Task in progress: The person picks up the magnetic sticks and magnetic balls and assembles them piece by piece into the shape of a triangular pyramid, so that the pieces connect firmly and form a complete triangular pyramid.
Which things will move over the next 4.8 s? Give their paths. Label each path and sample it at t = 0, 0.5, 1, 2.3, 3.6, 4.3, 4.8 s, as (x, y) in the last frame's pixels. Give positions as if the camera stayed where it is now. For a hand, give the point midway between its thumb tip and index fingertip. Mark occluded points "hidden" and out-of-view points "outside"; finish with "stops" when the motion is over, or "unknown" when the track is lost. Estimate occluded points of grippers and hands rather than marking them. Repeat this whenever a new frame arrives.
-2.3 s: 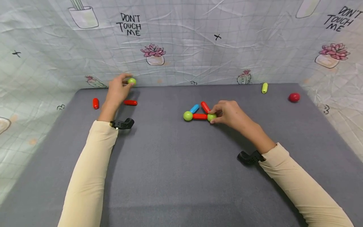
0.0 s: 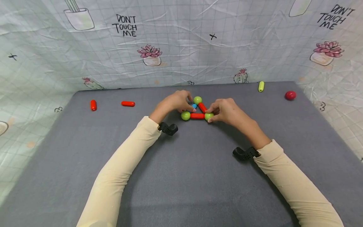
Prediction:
left hand: (193, 106) (191, 108) (197, 97) (200, 98) (186, 114) (150, 100) (128, 102)

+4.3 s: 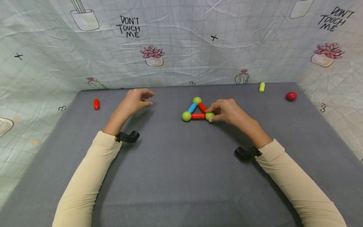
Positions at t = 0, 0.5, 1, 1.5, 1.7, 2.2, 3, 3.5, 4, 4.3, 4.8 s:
green magnetic ball: (187, 116) (187, 116) (187, 116) (187, 116) (187, 116) (187, 116) (187, 116) (187, 116) (187, 116) (188, 117) (192, 123)
red magnetic stick: (131, 103) (131, 103) (134, 104) (146, 101) (153, 100) (164, 98) (187, 97) (198, 97) (199, 97) (198, 99) (195, 101)
left hand: (152, 100) (131, 102) (134, 104) (146, 101) (152, 100) (164, 99) (186, 98) (197, 98) (198, 98) (196, 101) (192, 105)
right hand: (207, 117) (209, 116) (210, 117) (209, 116) (209, 116) (210, 116) (209, 116) (209, 116) (209, 116) (209, 116) (215, 108)

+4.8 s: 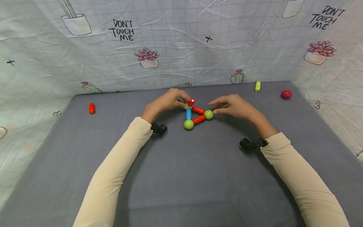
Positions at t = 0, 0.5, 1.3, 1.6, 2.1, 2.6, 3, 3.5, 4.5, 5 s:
lime green magnetic stick: (258, 86) (258, 86) (251, 87) (251, 89) (253, 89) (253, 89) (251, 90) (252, 90) (236, 89) (228, 92)
right hand: (211, 109) (252, 82) (256, 85) (251, 88) (250, 88) (252, 88) (251, 90) (252, 89) (236, 89) (229, 93)

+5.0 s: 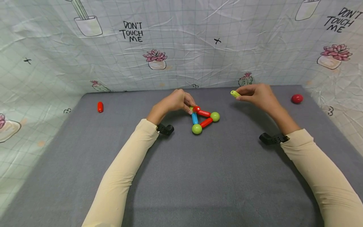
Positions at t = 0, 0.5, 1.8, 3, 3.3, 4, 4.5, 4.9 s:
lime green magnetic stick: (236, 95) (229, 96) (217, 108) (215, 110) (214, 109) (212, 112) (209, 114) (209, 114)
right hand: (236, 96) (231, 99) (218, 111) (215, 112) (214, 112) (211, 114) (208, 116) (211, 117)

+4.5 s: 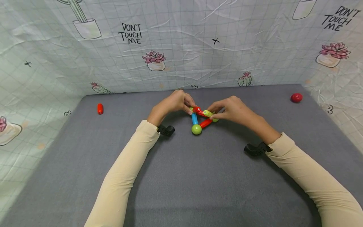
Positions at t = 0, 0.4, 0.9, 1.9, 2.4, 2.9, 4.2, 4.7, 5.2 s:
green magnetic ball: (196, 129) (196, 129) (196, 129) (194, 129) (188, 126) stops
red magnetic stick: (100, 108) (100, 108) (100, 108) (100, 108) (100, 108) (100, 108) (108, 108) (130, 107) (156, 112)
left hand: (192, 111) (193, 111) (193, 111) (176, 97) (119, 95) (99, 103) (109, 108) (131, 109) (157, 114)

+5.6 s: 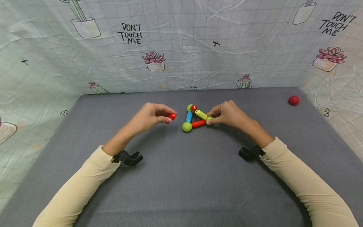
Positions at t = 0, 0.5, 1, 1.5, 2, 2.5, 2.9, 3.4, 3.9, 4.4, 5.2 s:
red magnetic stick: (171, 117) (186, 118) (188, 117) (191, 116) stops
left hand: (172, 118) (187, 117) (189, 115) (191, 114) (193, 115) (194, 115) (194, 114) (194, 115) (187, 106) (193, 107) (193, 107)

